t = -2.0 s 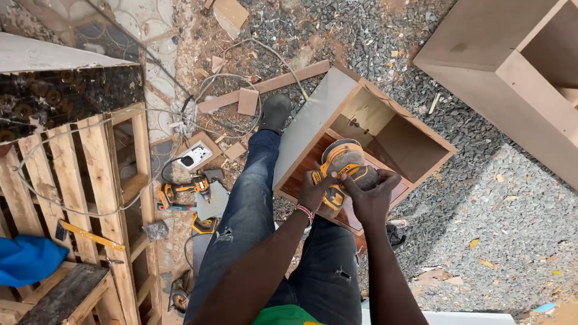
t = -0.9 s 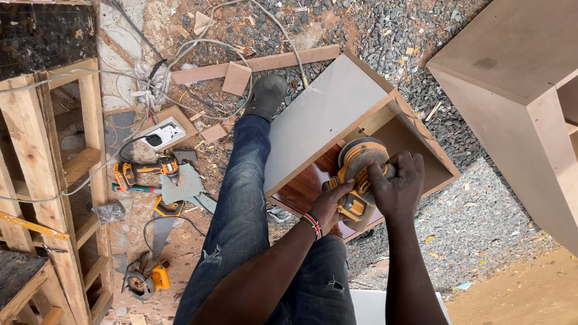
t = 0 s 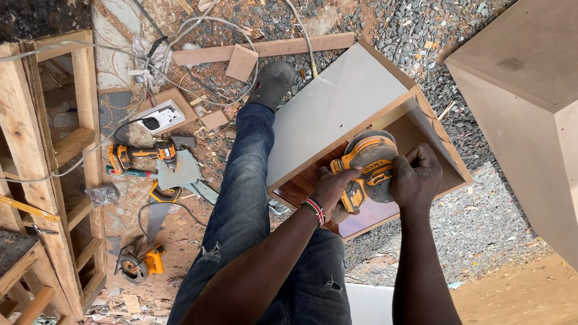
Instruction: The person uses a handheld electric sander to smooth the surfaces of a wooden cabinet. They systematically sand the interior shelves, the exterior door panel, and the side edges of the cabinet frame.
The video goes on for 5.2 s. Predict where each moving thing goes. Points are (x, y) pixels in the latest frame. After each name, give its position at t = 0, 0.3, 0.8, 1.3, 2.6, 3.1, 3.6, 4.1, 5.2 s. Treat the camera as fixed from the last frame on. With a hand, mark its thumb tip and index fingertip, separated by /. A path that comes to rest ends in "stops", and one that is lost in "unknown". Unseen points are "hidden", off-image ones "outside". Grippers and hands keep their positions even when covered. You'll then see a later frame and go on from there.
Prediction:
left hand: (366, 166)/(346, 173) (364, 162)/(345, 171) (362, 166)/(339, 172) (353, 166)/(329, 167) (356, 171)/(329, 169) (354, 168)/(327, 166) stops
right hand: (402, 163)/(407, 169) (404, 162)/(407, 167) (399, 164)/(402, 170) (398, 166)/(402, 173) (400, 173)/(404, 180) (396, 165)/(399, 172) (397, 175)/(401, 182) stops

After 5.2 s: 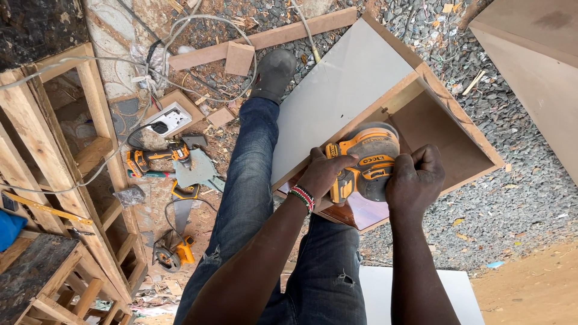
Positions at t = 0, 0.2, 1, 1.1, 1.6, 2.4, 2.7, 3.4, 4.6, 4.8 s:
orange cordless orbital sander: (368, 162) (369, 163) (395, 177) (393, 177) (384, 172) (408, 190) (422, 196) (438, 214) (427, 217) (420, 213)
left hand: (362, 158)/(336, 156) (361, 159)/(335, 158) (383, 173)/(353, 170) (385, 173)/(358, 174) (367, 166)/(343, 168) (403, 183)/(372, 178) (425, 193)/(389, 188) (443, 206)/(411, 200) (429, 207)/(398, 201) (410, 205)/(405, 206)
right hand: (406, 163)/(410, 170) (407, 163)/(411, 172) (433, 180)/(436, 187) (429, 179)/(431, 185) (422, 172)/(425, 178) (447, 197)/(449, 201) (456, 205)/(458, 209) (462, 223)/(465, 229) (453, 224)/(457, 234) (449, 222)/(453, 231)

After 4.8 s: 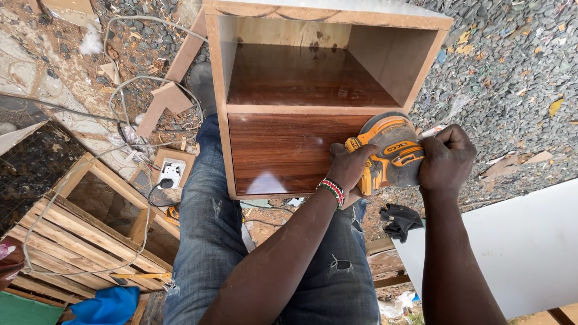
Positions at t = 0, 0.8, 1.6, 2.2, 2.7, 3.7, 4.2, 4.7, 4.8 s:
orange cordless orbital sander: (390, 151) (370, 137) (338, 136) (375, 139) (349, 107) (271, 108) (265, 120) (322, 122) (337, 125)
left hand: (375, 148)/(379, 148) (362, 131)/(333, 138) (328, 132)/(309, 137) (253, 146)/(223, 127) (252, 143)/(230, 122) stops
right hand: (429, 144)/(434, 153) (410, 132)/(416, 136) (372, 124)/(380, 128) (379, 157)/(407, 113) (350, 119)/(356, 102) (271, 126)/(264, 113) (263, 144)/(255, 135) (322, 140)/(320, 128) (334, 140)/(332, 130)

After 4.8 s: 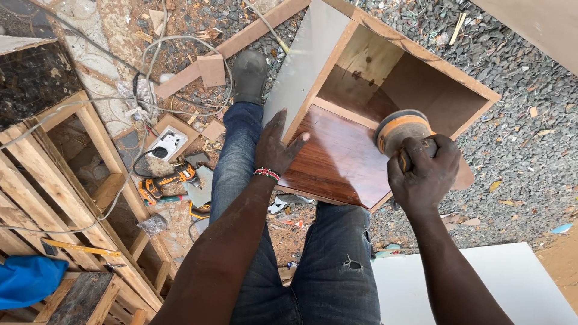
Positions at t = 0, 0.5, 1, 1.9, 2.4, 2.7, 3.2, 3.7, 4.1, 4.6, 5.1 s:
orange cordless orbital sander: (409, 141) (365, 107) (384, 116) (453, 151) (383, 127) (394, 123) (429, 134) (455, 159) (475, 169) (470, 163) (481, 145)
left hand: (309, 134)/(286, 110) (307, 134)/(285, 110) (306, 135)/(284, 110) (302, 134)/(280, 109) (303, 134)/(283, 110) (301, 135)/(281, 110) (302, 134)/(282, 109) (298, 132)/(279, 108) stops
right hand: (399, 153)/(405, 144) (349, 127)/(351, 114) (366, 135)/(369, 127) (451, 159)/(461, 152) (366, 142)/(372, 130) (378, 136)/(386, 125) (422, 143)/(433, 133) (456, 165)/(467, 157) (477, 176)/(491, 169) (471, 169)/(484, 161) (480, 151)/(493, 143)

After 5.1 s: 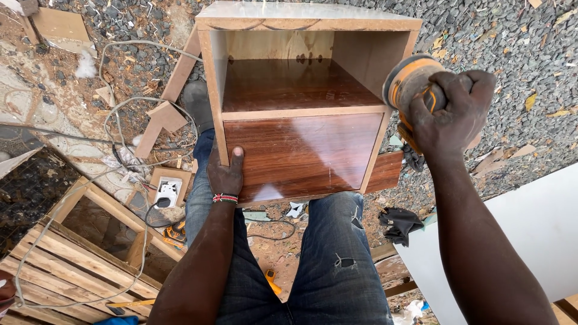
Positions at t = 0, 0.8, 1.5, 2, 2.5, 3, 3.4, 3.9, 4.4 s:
orange cordless orbital sander: (419, 90) (365, 22) (213, 3) (174, 23) (214, 12) (195, 30) (280, 12) (405, 34) (431, 70)
left hand: (239, 148)/(221, 135) (242, 149)/(222, 133) (255, 150)/(229, 131) (252, 149)/(227, 131) (255, 149)/(229, 131) (255, 149)/(231, 131) (251, 149)/(226, 132) stops
right hand: (421, 97)/(431, 82) (364, 35)/(369, 11) (207, 10)/outside (158, 29)/(164, 25) (208, 26)/(204, 4) (181, 40)/(185, 30) (281, 19)/outside (420, 23)/(433, 9) (452, 60)/(463, 46)

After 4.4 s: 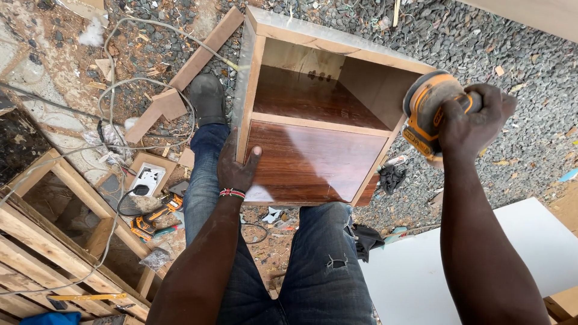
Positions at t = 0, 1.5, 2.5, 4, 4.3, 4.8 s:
orange cordless orbital sander: (437, 109) (327, 8) (290, 18) (477, 152) (447, 145) (430, 143)
glossy red-brown cabinet door: (309, 163) (309, 163) (309, 163) (362, 201) (387, 216) (392, 215)
left hand: (258, 148)/(235, 129) (267, 149)/(242, 126) (268, 148)/(243, 127) (362, 261)/(355, 222) (403, 285)/(402, 243) (411, 280)/(404, 236)
right hand: (455, 104)/(467, 95) (327, 13)/outside (284, 22)/(288, 7) (492, 137)/(488, 136) (426, 125)/(427, 121) (411, 126)/(408, 124)

